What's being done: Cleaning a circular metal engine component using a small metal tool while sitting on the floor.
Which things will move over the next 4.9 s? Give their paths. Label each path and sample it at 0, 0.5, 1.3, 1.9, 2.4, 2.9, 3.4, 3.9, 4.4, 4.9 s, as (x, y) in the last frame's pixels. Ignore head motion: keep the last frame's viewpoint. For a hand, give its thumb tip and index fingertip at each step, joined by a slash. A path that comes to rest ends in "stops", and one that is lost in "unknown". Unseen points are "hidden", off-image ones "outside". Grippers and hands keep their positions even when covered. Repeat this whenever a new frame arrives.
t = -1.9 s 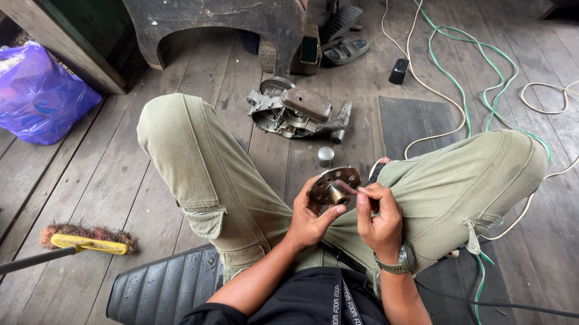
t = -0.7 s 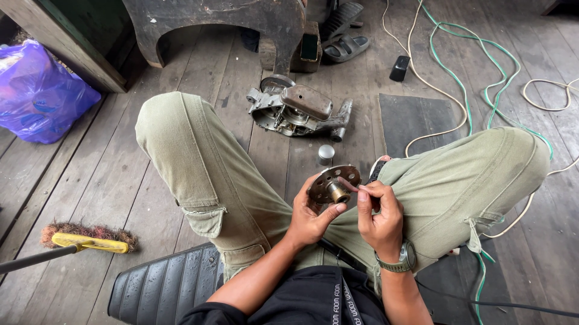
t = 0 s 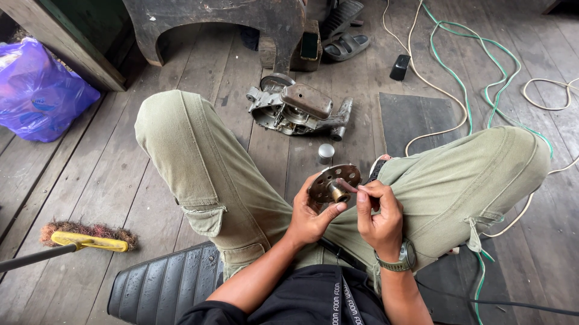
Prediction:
left hand: (346, 206)/(332, 173) (347, 206)/(333, 172) (344, 204)/(330, 170) (345, 205)/(327, 169) (346, 206)/(325, 171) (346, 207)/(322, 173) (344, 205)/(321, 170) (343, 204)/(320, 170) (342, 204)/(320, 169) (344, 203)/(314, 159)

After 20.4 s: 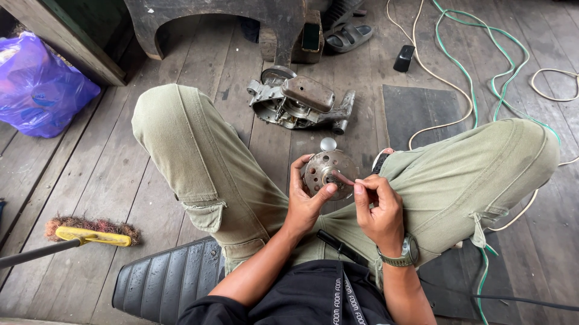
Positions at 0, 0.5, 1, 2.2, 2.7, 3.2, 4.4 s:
left hand: (337, 185)/(311, 154) (324, 179)/(308, 156) (329, 181)/(310, 156) (333, 185)/(311, 157) stops

